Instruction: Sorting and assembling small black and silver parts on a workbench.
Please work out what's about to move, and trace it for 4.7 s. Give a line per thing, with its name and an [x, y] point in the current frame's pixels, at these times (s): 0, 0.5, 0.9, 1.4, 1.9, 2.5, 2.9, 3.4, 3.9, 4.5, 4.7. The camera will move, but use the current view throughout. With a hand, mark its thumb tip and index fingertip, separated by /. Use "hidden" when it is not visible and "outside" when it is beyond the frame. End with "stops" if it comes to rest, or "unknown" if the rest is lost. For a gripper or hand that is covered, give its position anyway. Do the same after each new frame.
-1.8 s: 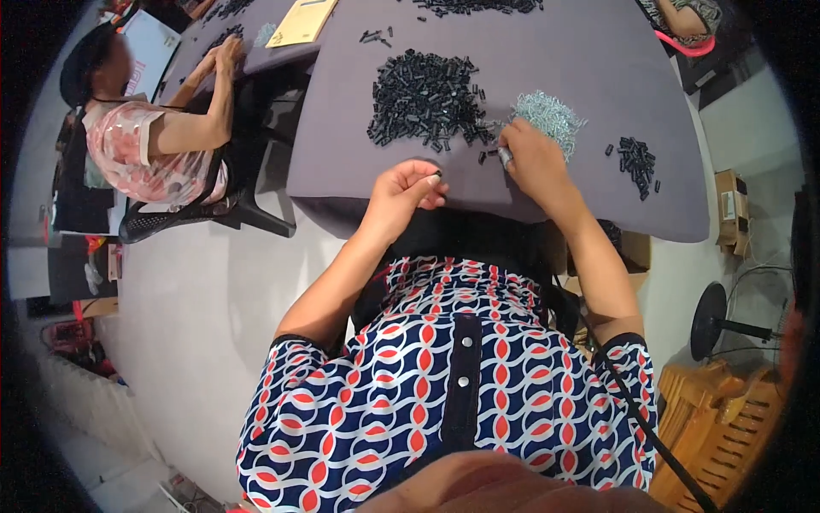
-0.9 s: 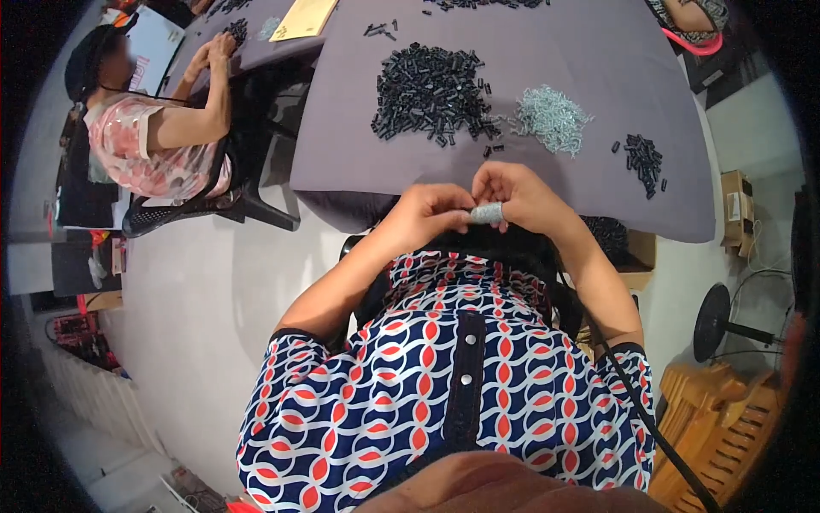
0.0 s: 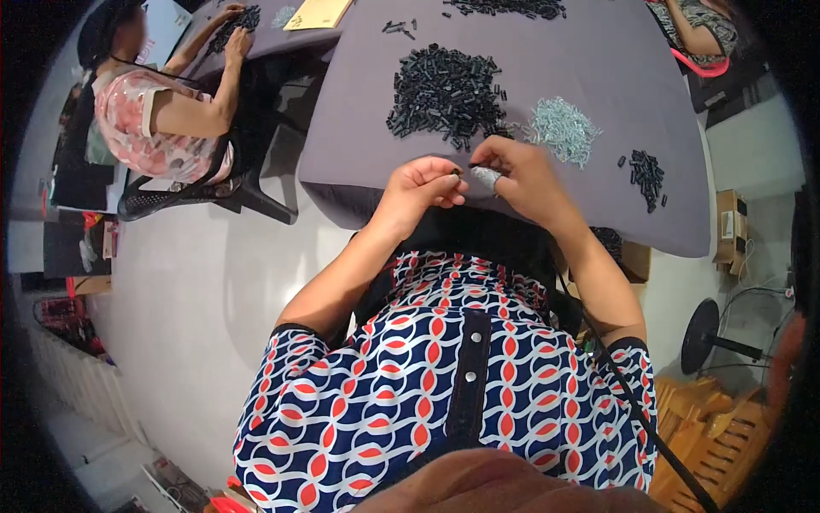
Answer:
small black plastic part: [457, 172] [470, 173] [473, 176] [477, 203] [486, 193] [478, 184] [483, 179] [485, 169] [488, 178] hidden hidden
small black plastic part: [471, 165] [476, 168] [479, 174] [481, 204] [488, 190] [480, 183] [486, 174] [487, 167] [490, 172] hidden hidden
left hand: [450, 177]/[458, 170] [470, 176]/[475, 172] [472, 180]/[478, 177] [466, 196]/[475, 200] [478, 194]/[483, 194] [474, 187]/[481, 186] [477, 181]/[482, 180] [481, 172]/[486, 172] [478, 174]/[490, 177] [477, 186]/[484, 188] [487, 194]/[495, 196]
right hand: [491, 176]/[477, 162] [489, 177]/[481, 166] [495, 181]/[490, 171] [499, 199]/[491, 189] [498, 194]/[489, 176] [493, 188]/[487, 180] [500, 187]/[490, 168] [497, 185]/[493, 163] [492, 190]/[494, 166] [490, 201]/[491, 186] [497, 209]/[500, 195]

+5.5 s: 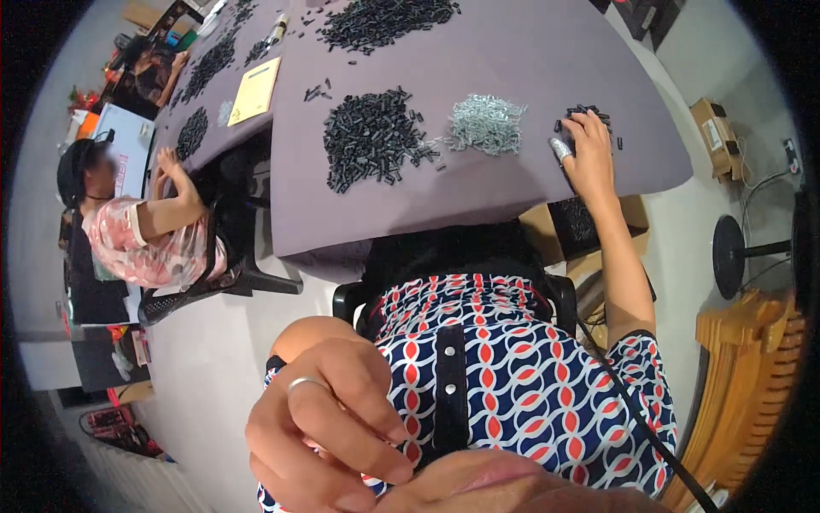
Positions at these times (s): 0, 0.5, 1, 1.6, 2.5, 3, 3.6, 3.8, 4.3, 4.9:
left hand: [357, 511]/outside [407, 455]/[440, 443] [577, 489]/[607, 452] [598, 480]/[608, 473] [621, 496]/[668, 512] [619, 473]/outside [564, 429]/[545, 456] [457, 236]/[464, 227] [435, 178]/[438, 171] [429, 149]/[428, 144]
right hand: [566, 145]/[568, 121] [569, 150]/[562, 125] [572, 153]/[566, 126] [567, 151]/[565, 126] [571, 153]/[567, 127] [572, 154]/[567, 127] [566, 148]/[567, 127] [562, 147]/[561, 128] [464, 157]/[445, 144] [481, 167]/[465, 150]

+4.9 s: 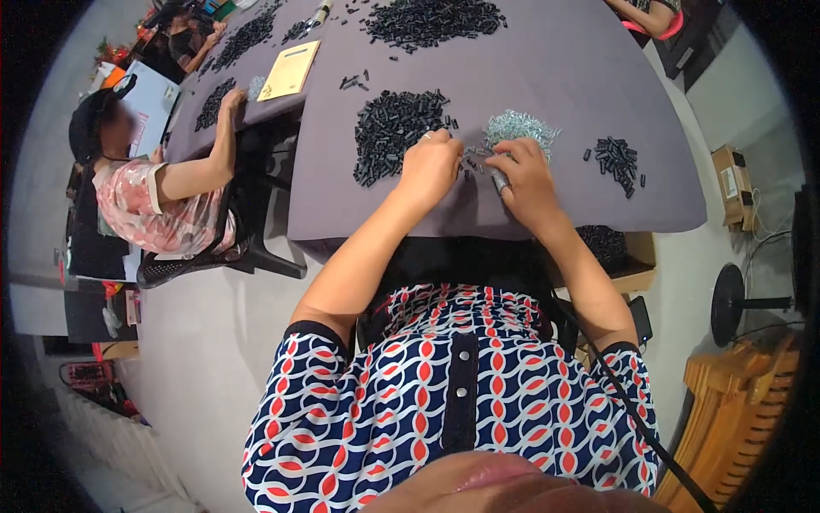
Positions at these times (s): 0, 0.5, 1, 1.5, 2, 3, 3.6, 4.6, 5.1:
left hand: [457, 157]/[456, 152] [453, 158]/[452, 154] [410, 180]/[407, 180] [421, 168]/[420, 163] [408, 180]/[407, 172] [391, 154]/[382, 148] [379, 176]/[370, 161] [420, 182]/[417, 170] [439, 176]/[440, 169]
right hand: [505, 182]/[492, 163] [488, 166]/[478, 154] [502, 183]/[497, 166] [506, 191]/[501, 177] [508, 190]/[501, 175] [509, 192]/[502, 178] [508, 192]/[501, 177] [507, 190]/[502, 177] [508, 187]/[500, 169]

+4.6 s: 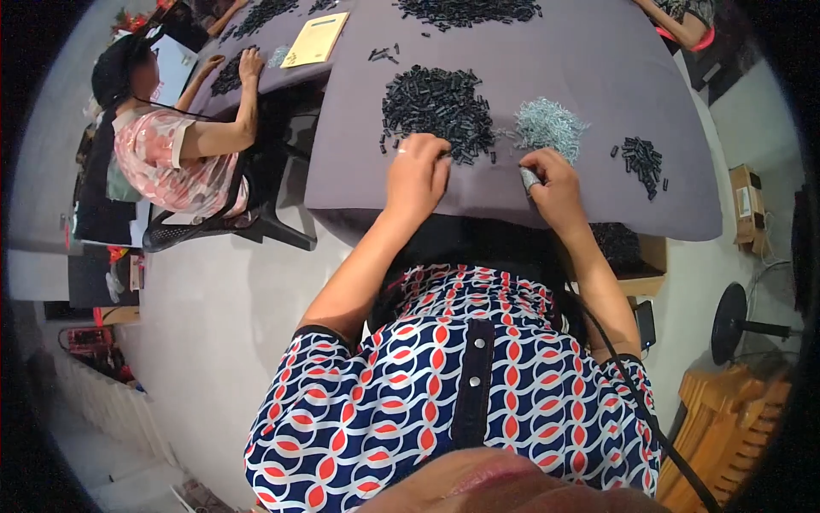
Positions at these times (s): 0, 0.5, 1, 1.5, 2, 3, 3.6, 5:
small black plastic part: hidden hidden [457, 158] [460, 172] [442, 168] [408, 161] [466, 179] [478, 180]
left hand: [447, 158]/[445, 145] [465, 155]/[466, 148] [453, 162]/[455, 156] [456, 177]/[460, 168] [471, 214]/[476, 202] [406, 161]/[409, 162] [458, 182]/[465, 180] [468, 182]/[476, 181]
right hand: [532, 176]/[528, 163] [533, 174]/[527, 155] [519, 156]/[511, 145] [518, 158]/[512, 147] [488, 208]/[486, 191] [535, 177]/[528, 161] [487, 179]/[480, 165] [482, 192]/[478, 161]

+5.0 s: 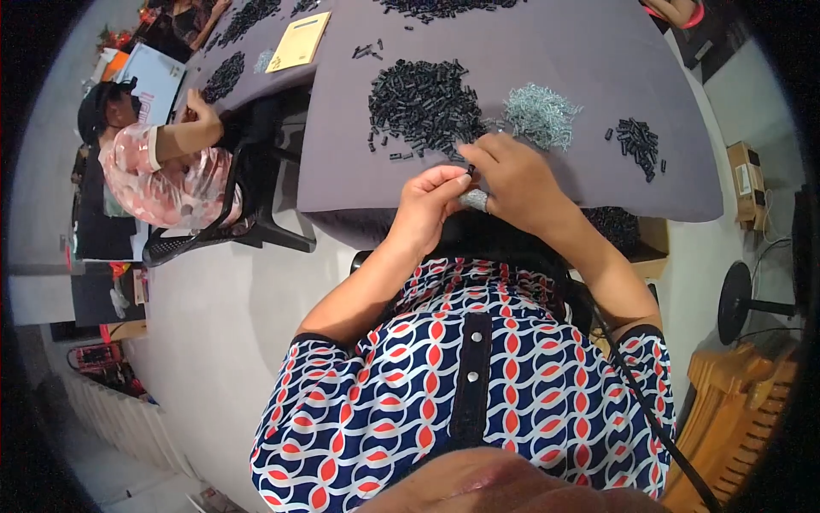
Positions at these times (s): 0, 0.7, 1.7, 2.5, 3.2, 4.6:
small black plastic part: [469, 172] hidden [583, 112] stops
small black plastic part: hidden hidden [408, 153] [440, 173] [461, 191] [458, 189]
left hand: [459, 175]/[467, 173] [472, 195]/[485, 198] [402, 160]/[399, 153] [439, 179]/[437, 169] [460, 198]/[457, 184] [454, 195]/[454, 184]
right hand: [473, 185]/[467, 152] [477, 204]/[481, 197] [522, 161]/[505, 144] [547, 146]/[533, 127] [489, 233]/[489, 224] [489, 219]/[482, 208]

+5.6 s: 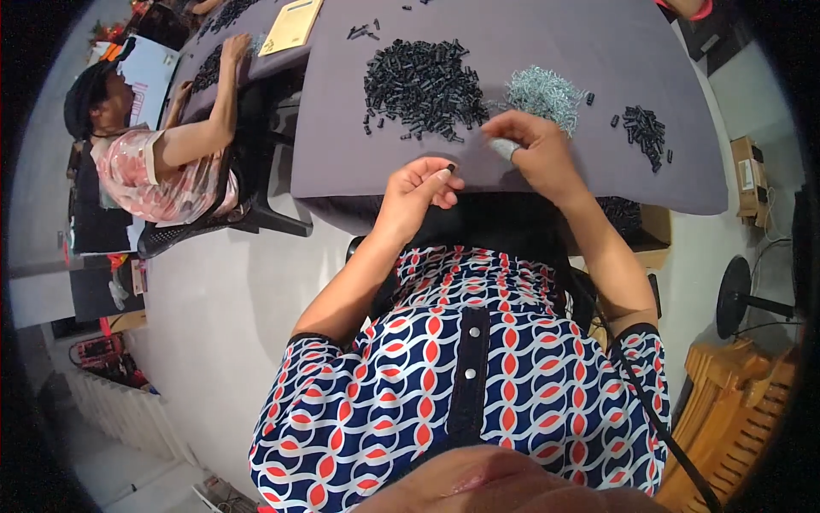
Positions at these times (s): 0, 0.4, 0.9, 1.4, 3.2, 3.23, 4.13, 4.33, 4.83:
small black plastic part: [451, 168] [458, 176] [461, 176] [451, 164] [464, 166] [464, 168] [434, 176] [441, 174] [457, 169]
small black plastic part: hidden hidden hidden hidden hidden hidden [462, 135] [459, 156] [465, 167]
left hand: [444, 170]/[453, 167] [452, 177]/[461, 173] [454, 179]/[465, 173] [442, 169]/[453, 163] [449, 168]/[456, 165] [449, 168]/[456, 166] [425, 178]/[433, 174] [432, 177]/[438, 172] [450, 173]/[457, 167]
right hand: [499, 143]/[490, 127] [475, 173]/[460, 158] [473, 172]/[461, 157] [482, 173]/[465, 154] [482, 165]/[470, 149] [481, 168]/[469, 153] [479, 147]/[468, 131] [480, 162]/[470, 147] [474, 172]/[471, 160]

